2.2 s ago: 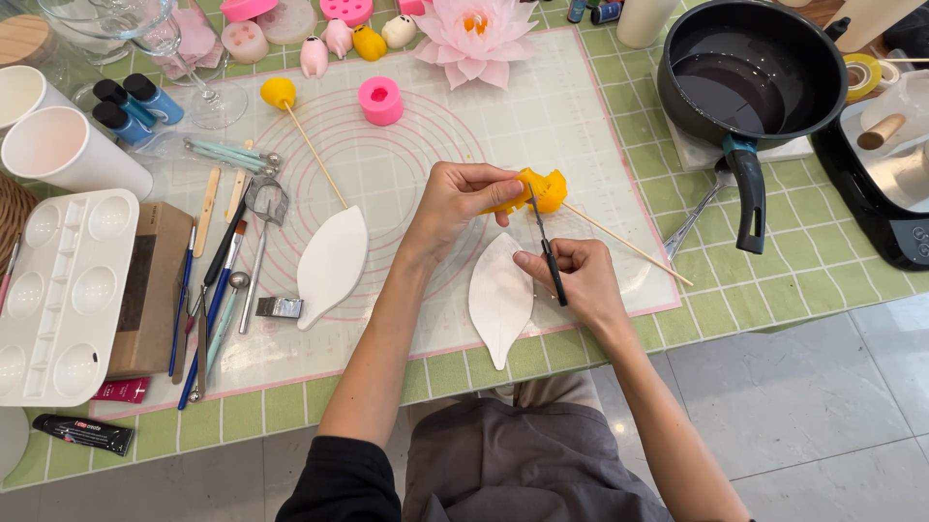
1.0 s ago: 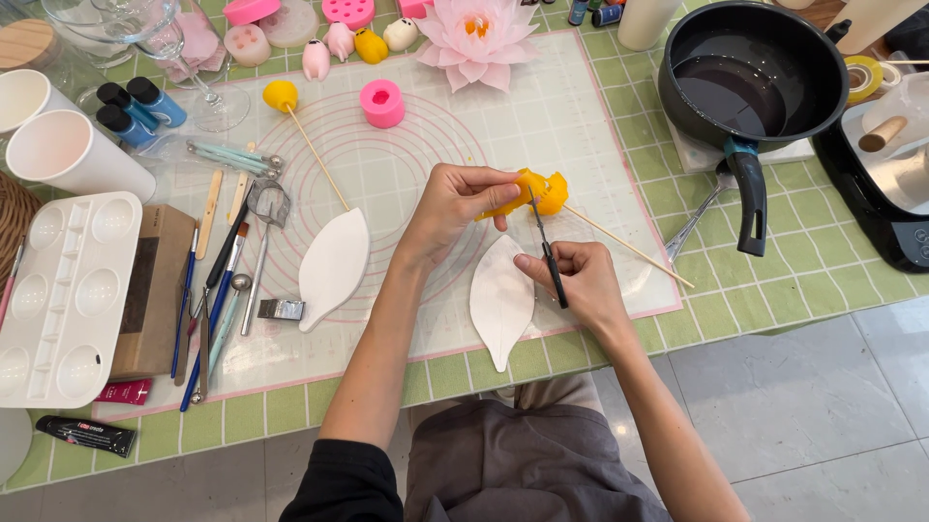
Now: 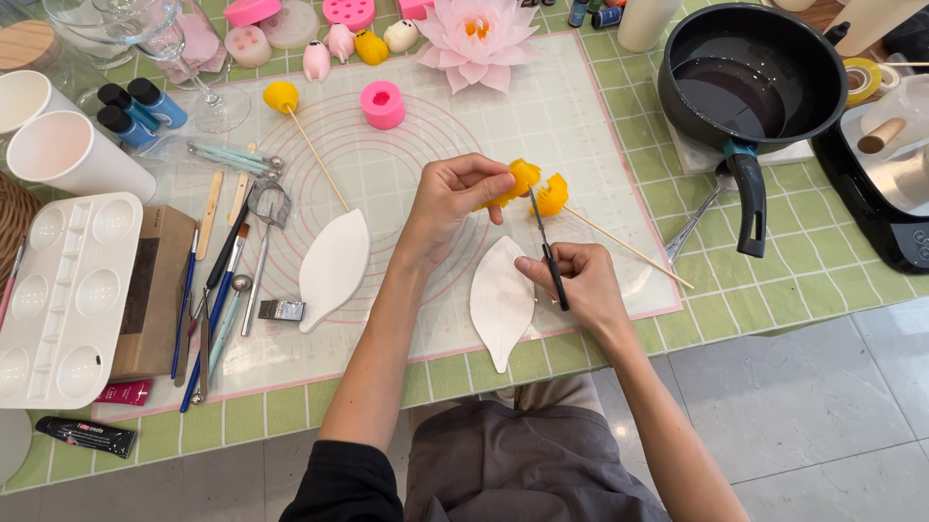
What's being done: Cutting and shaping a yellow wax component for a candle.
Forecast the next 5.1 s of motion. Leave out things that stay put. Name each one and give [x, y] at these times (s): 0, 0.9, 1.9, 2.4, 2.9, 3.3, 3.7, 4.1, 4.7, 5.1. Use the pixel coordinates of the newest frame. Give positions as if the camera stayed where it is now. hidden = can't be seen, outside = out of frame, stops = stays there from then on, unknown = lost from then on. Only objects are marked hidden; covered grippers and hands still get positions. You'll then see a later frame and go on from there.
yellow wax strip: [520, 180] [525, 195] [523, 198] [521, 187] [525, 197] stops

